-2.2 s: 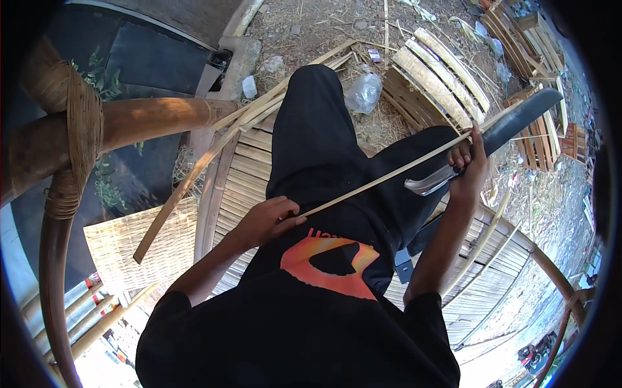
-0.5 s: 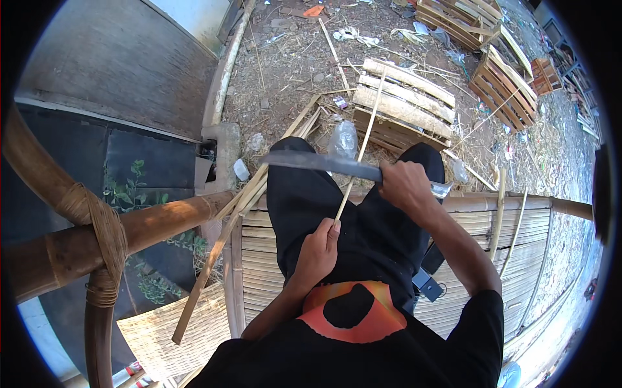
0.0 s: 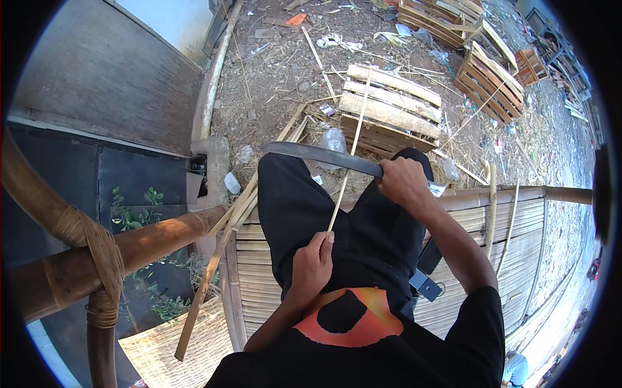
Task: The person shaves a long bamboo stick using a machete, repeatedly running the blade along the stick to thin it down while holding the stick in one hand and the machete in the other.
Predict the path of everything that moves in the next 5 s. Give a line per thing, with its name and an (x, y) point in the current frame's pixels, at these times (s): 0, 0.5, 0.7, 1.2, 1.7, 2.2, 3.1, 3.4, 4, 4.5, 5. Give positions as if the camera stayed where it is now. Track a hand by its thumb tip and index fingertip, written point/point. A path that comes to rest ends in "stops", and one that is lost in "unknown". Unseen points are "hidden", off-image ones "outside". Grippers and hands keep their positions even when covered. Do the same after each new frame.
machete with metal handle: (350, 162) (353, 160) (324, 211) (322, 211) (314, 140) (289, 124) (280, 89) (280, 99) (269, 150) (272, 100) (262, 156)
long thin bamboo stick: (355, 144) (354, 145) (357, 141) (360, 122) (319, 83) (297, 110) (290, 109) (289, 110) (285, 111) (274, 122) (266, 129)
left hand: (330, 236)/(329, 237) (330, 237)/(330, 234) (331, 232)/(330, 226) (325, 227)/(327, 220) (311, 174)/(317, 173) (298, 152)/(306, 162) (286, 156)/(295, 172) (288, 156)/(296, 172) (286, 159)/(295, 174) (273, 148)/(282, 155) (257, 140)/(272, 140)
right hand: (380, 182)/(386, 178) (384, 188)/(390, 182) (362, 219)/(367, 211) (361, 212)/(365, 201) (351, 137)/(352, 125) (330, 125)/(331, 118) (306, 121)/(308, 115) (314, 117)/(317, 113) (309, 135)/(309, 129) (305, 126)/(307, 114) (299, 157)/(291, 136)

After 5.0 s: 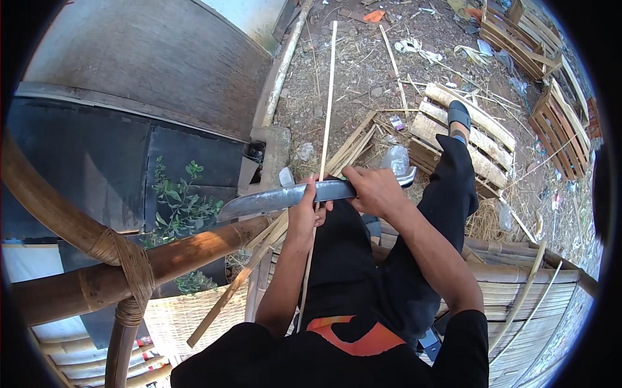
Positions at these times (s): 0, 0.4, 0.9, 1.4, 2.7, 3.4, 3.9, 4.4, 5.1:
machete with metal handle: (313, 192) (307, 189) (311, 192) (305, 191) (305, 147) (298, 163) (301, 187) (347, 100) (353, 75)
long thin bamboo stick: (323, 165) (292, 154) (301, 154) (302, 158) (309, 159) (308, 169) (304, 173) (306, 185) (309, 158)
left hand: (309, 177)/(327, 176) (281, 176)/(300, 173) (290, 179)/(306, 176) (293, 177)/(309, 173) (307, 188)/(315, 203) (307, 198)/(312, 213) (305, 206)/(311, 218) (304, 225)/(309, 239) (307, 194)/(314, 188)
right hand: (353, 198)/(349, 174) (345, 208)/(345, 145) (353, 223)/(375, 119) (361, 192)/(364, 175) (341, 179)/(364, 167) (340, 180)/(363, 169) (341, 185)/(367, 172) (362, 131)/(381, 145) (373, 122)/(372, 151)

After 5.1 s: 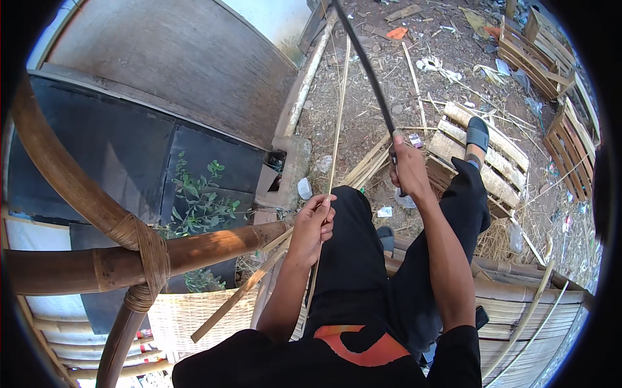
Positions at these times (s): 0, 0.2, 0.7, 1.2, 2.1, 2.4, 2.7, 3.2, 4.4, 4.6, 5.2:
machete with metal handle: (377, 91) (314, 160) (328, 147) (351, 117) (334, 144) (319, 191) (324, 156) (317, 211) (374, 113) (362, 114) (420, 109)
long thin bamboo stick: (332, 167) (333, 152) (342, 169) (343, 175) (324, 175) (332, 176) (331, 176) (338, 170) (331, 193) (332, 188) (350, 166)
left hand: (328, 201)/(334, 196) (327, 195)/(333, 193) (333, 212)/(343, 216) (329, 219)/(340, 224) (319, 218)/(331, 224) (321, 221)/(332, 226) (324, 221)/(334, 227) (328, 218)/(338, 225) (321, 241)/(331, 250) (321, 241)/(331, 248) (328, 234)/(332, 252)
right hand: (393, 136)/(391, 164) (358, 181)/(375, 172) (366, 174)/(386, 168) (371, 156)/(389, 159) (366, 175)/(384, 167) (356, 191)/(374, 174) (359, 180)/(378, 173) (358, 206)/(375, 186) (396, 159)/(404, 155) (390, 165)/(399, 158) (405, 145)/(406, 152)

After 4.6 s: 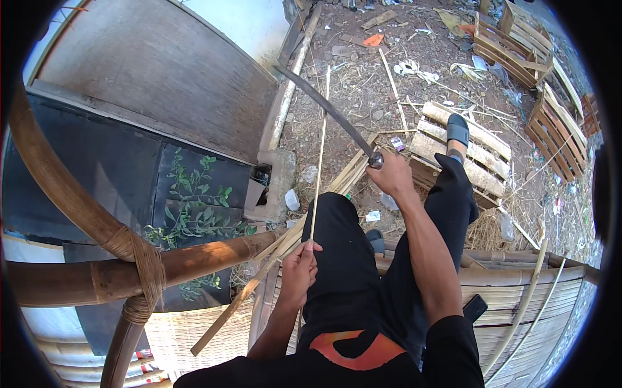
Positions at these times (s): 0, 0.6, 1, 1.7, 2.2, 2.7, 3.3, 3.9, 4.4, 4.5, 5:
machete with metal handle: (342, 120) (398, 111) (393, 85) (306, 193) (320, 155) (378, 108) (398, 113) (404, 109) (345, 135) (337, 137) (330, 155)
long thin bamboo stick: (317, 192) (333, 170) (325, 145) (322, 151) (314, 166) (330, 169) (368, 169) (349, 165) (328, 157) (325, 156) (324, 162)
left hand: (310, 244)/(321, 251) (317, 237)/(322, 254) (315, 183)/(322, 205) (314, 199)/(314, 203) (311, 211)/(312, 202) (324, 215)/(329, 205) (353, 220)/(359, 214) (338, 214)/(342, 209) (319, 194)/(326, 191) stops
right hand: (372, 167)/(380, 160) (385, 147)/(387, 154) (378, 142)/(384, 147) (359, 198)/(373, 183) (369, 185)/(375, 175) (375, 149)/(381, 157) (374, 146)/(381, 153) (390, 159)/(392, 159) (374, 195)/(375, 191) (374, 192)/(376, 189) (367, 201)/(372, 200)

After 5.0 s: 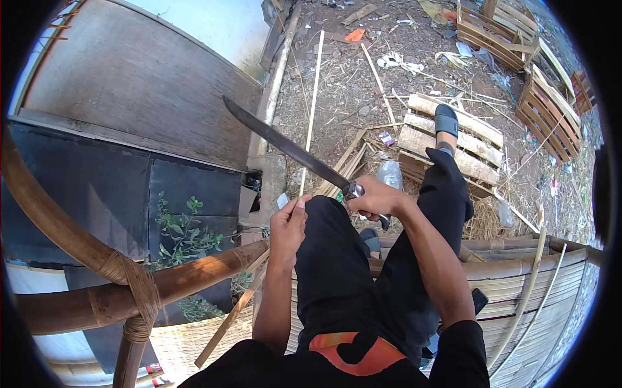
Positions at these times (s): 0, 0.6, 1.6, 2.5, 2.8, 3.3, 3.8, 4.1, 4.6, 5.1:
machete with metal handle: (309, 162) (373, 97) (335, 126) (324, 141) (297, 195) (308, 175) (306, 151) (308, 255) (301, 221) (310, 144)
long thin bamboo stick: (304, 170) (356, 186) (340, 184) (309, 187) (292, 183) (301, 192) (307, 185) (309, 182) (309, 180) (325, 185)
left hand: (303, 202)/(310, 197) (340, 237)/(350, 235) (323, 244)/(329, 258) (303, 234)/(310, 230) (293, 224)/(304, 222) (296, 239)/(307, 249) (298, 256)/(301, 275) (296, 257)/(305, 272) (299, 258)/(306, 274) (309, 272)/(315, 285)
right hand: (352, 205)/(357, 204) (357, 149)/(367, 158) (342, 179)/(355, 186) (352, 195)/(359, 197) (353, 213)/(354, 198) (353, 198)/(359, 186) (352, 187)/(357, 177) (353, 217)/(355, 205) (354, 200)/(358, 186) (350, 180)/(357, 168)

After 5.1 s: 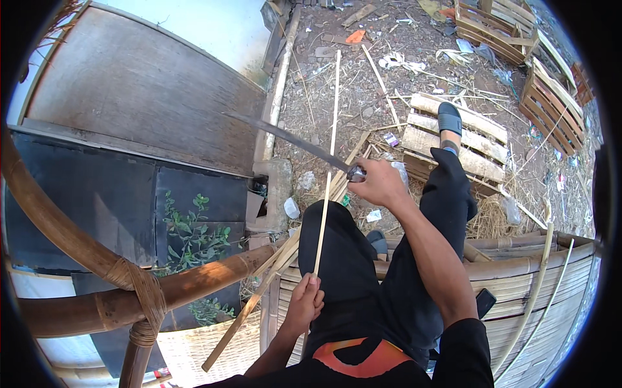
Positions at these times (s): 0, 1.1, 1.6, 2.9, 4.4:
machete with metal handle: (311, 148) (306, 162) (311, 223) (331, 141) (323, 173)
long thin bamboo stick: (328, 189) (344, 190) (328, 207) (314, 218) (316, 225)
left hand: (314, 275)/(320, 288) (339, 225)/(347, 231) (325, 238)/(331, 234) (309, 255)/(309, 248) (305, 276)/(311, 269)
right hand: (353, 183)/(359, 170) (340, 211)/(348, 206) (360, 220)/(364, 207) (366, 180)/(376, 173) (371, 186)/(378, 179)

